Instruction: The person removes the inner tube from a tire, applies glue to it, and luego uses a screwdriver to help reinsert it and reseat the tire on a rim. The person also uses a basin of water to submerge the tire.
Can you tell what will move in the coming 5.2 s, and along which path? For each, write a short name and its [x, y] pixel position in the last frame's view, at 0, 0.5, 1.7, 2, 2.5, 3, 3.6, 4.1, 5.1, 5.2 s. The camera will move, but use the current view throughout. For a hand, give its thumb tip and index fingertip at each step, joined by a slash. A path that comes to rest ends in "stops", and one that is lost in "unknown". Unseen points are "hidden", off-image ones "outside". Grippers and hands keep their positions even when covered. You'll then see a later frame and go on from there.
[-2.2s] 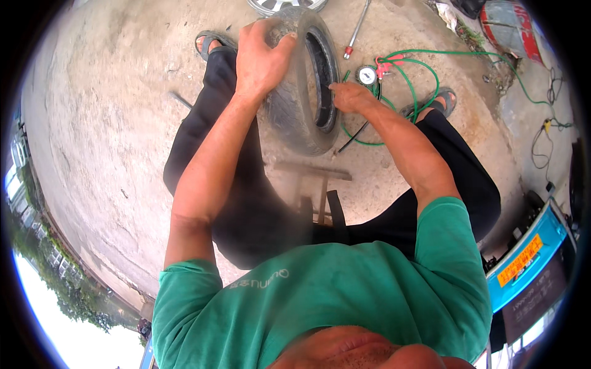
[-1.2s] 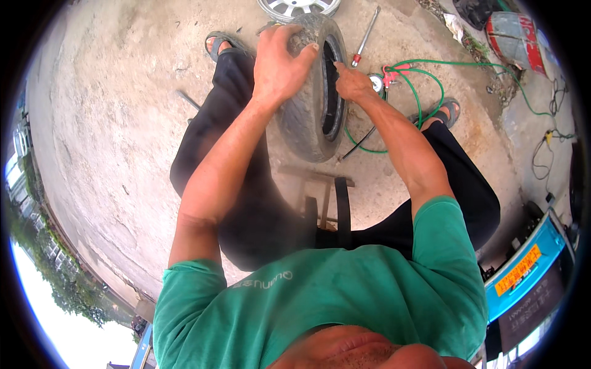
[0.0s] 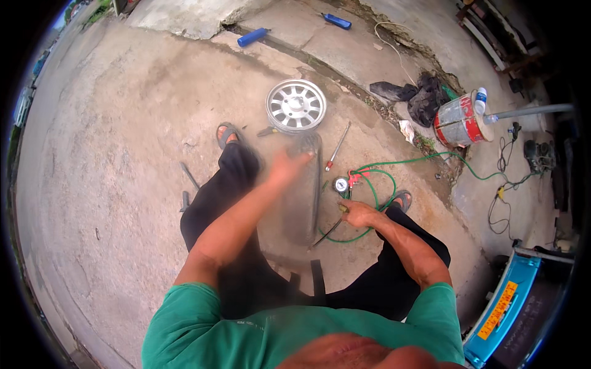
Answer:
black rubber tire: [301, 189] [305, 196] [296, 175] [290, 184] [290, 183] [282, 185] [282, 187] [281, 185] [300, 191] [305, 190]
yellow-handled screwdriver: [342, 207] [384, 159] [408, 141] [406, 138] [410, 141] [375, 151] [347, 187] [348, 191] [348, 191] [346, 179]
left hand: [303, 153]/[291, 148] [310, 167]/[299, 162] [287, 152]/[288, 152] [280, 166]/[290, 171] [267, 156]/[291, 162] [282, 164]/[276, 164] [277, 169]/[275, 168] [275, 166]/[273, 167] [305, 187]/[303, 183] [310, 189]/[311, 184]
right hand: [343, 217]/[339, 202] [380, 172]/[388, 159] [400, 153]/[400, 147] [397, 149]/[395, 143] [402, 153]/[401, 147] [378, 164]/[379, 155] [359, 189]/[357, 178] [356, 192]/[355, 181] [358, 192]/[357, 179] [362, 185]/[359, 175]

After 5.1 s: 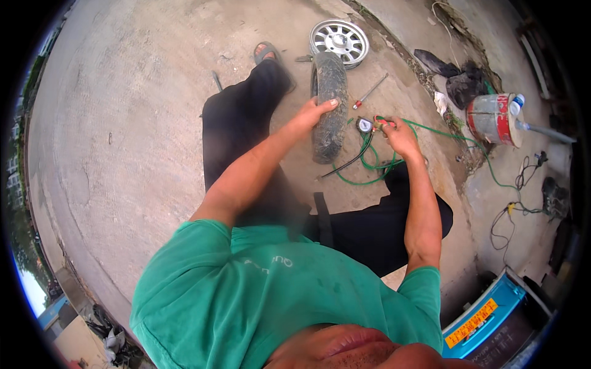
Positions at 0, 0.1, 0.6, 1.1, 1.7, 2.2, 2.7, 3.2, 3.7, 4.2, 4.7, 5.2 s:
black rubber tire: [329, 107] [335, 107] [351, 122] [350, 120] [353, 118] [352, 118] [351, 118] [344, 116] [340, 117] [330, 93] outside [123, 127]
yellow-handled screwdriver: [375, 125] [376, 112] [393, 131] [392, 116] [407, 104] [392, 99] [390, 96] [375, 99] [392, 122] [376, 130] [388, 169] [501, 22]
left hand: [335, 101]/[334, 103] [339, 105]/[341, 106] [363, 135]/[361, 136] [355, 127]/[358, 139] [351, 134]/[353, 142] [350, 122]/[361, 133] [348, 153]/[349, 155] [345, 99]/[337, 99] [332, 94]/[330, 98] [313, 70]/[330, 85] outside [155, 73]/[147, 98]
right hand: [385, 128]/[386, 118] [390, 121]/[389, 114] [392, 120]/[387, 120] [390, 108]/[388, 112] [392, 104]/[393, 111] [373, 102]/[381, 110] [371, 99]/[378, 108] [362, 104]/[365, 107] [377, 125]/[372, 125] [366, 131]/[360, 138] [373, 172]/[370, 181] [480, 12]/[478, 19]

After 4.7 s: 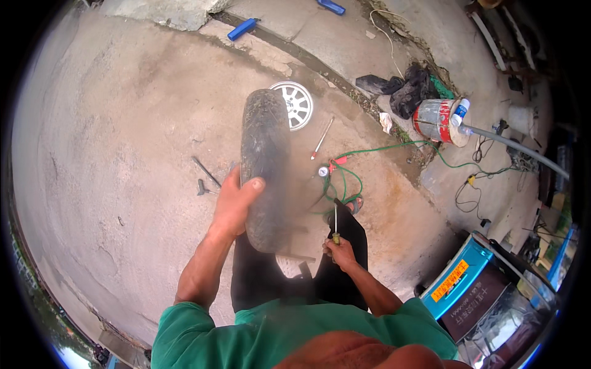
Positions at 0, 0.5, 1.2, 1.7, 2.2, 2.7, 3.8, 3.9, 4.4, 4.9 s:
black rubber tire: [266, 170] [170, 252] [201, 116] outside outside outside stops
yellow-handled screwdriver: [336, 233] [394, 193] [421, 26] outside outside outside outside outside outside outside
left hand: [253, 176]/[256, 163] [171, 214]/[169, 223] [185, 95]/[191, 114] outside outside outside unknown
right hand: [327, 239]/[327, 243] [373, 200]/[370, 203] [408, 24]/[405, 31] outside outside outside outside outside outside outside

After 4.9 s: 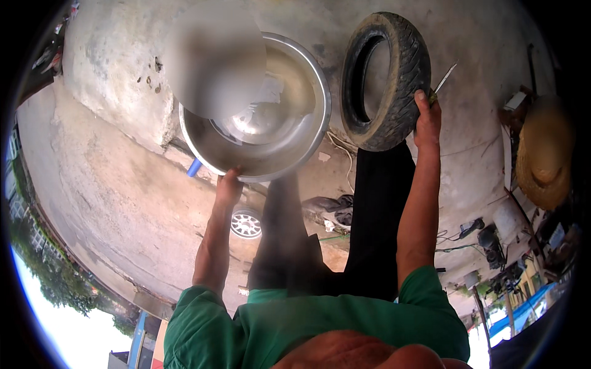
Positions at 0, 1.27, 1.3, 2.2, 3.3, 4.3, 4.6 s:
metal basin: [255, 107] [290, 90] [290, 90] [291, 84] [210, 58] hidden hidden
left hand: [242, 175]/[238, 162] [242, 131]/[246, 120] [243, 130]/[247, 119] [245, 123]/[251, 116] [164, 170]/[168, 145] outside outside
right hand: [419, 91]/[415, 83] [407, 105]/[410, 93] [407, 105]/[410, 93] [408, 101]/[410, 89] [408, 96]/[408, 85] [411, 99]/[412, 88] [413, 97]/[413, 85]

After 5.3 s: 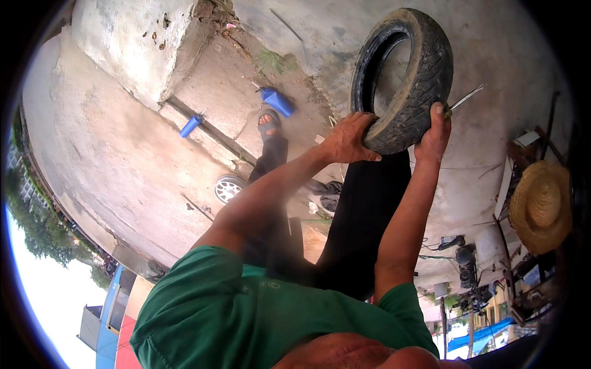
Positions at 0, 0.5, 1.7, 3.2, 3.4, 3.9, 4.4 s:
black rubber tire: [402, 81] [400, 82] [418, 69] [424, 67] [425, 65] [423, 66] [420, 63]
yellow-handled screwdriver: [455, 105] [456, 104] [468, 107] [464, 104] [465, 108] [462, 102] [470, 112]
left hand: [374, 159]/[375, 116] [406, 138]/[389, 106] [415, 130]/[407, 80] [406, 128]/[403, 84] [444, 98]/[422, 74] [411, 133]/[402, 92] [421, 129]/[409, 82]
right hand: [439, 102]/[433, 91] [450, 108]/[436, 97] [460, 108]/[448, 97] [456, 105]/[447, 97] [451, 108]/[443, 101] [456, 107]/[449, 101] [455, 105]/[448, 104]

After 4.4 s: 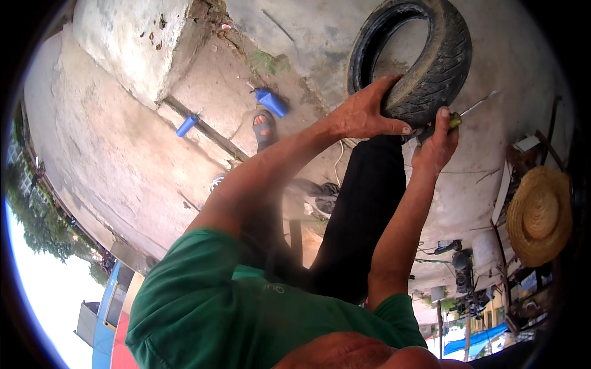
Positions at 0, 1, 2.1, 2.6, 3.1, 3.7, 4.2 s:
black rubber tire: [409, 63] [408, 61] [409, 73] [409, 73] [411, 76] [406, 69] [380, 67]
yellow-handled screwdriver: [463, 113] [461, 108] [452, 107] [457, 111] [453, 110] [451, 104] [425, 94]
left hand: [409, 131]/[398, 82] [438, 83]/[411, 65] [416, 44]/[398, 23] [393, 63]/[376, 53] [397, 54]/[380, 41] [390, 58]/[372, 50] [374, 50]/[358, 46]
right hand: [446, 106]/[440, 105] [441, 105]/[438, 103] [437, 113]/[433, 104] [443, 116]/[440, 106] [441, 114]/[435, 105] [435, 109]/[433, 101] [389, 98]/[409, 93]

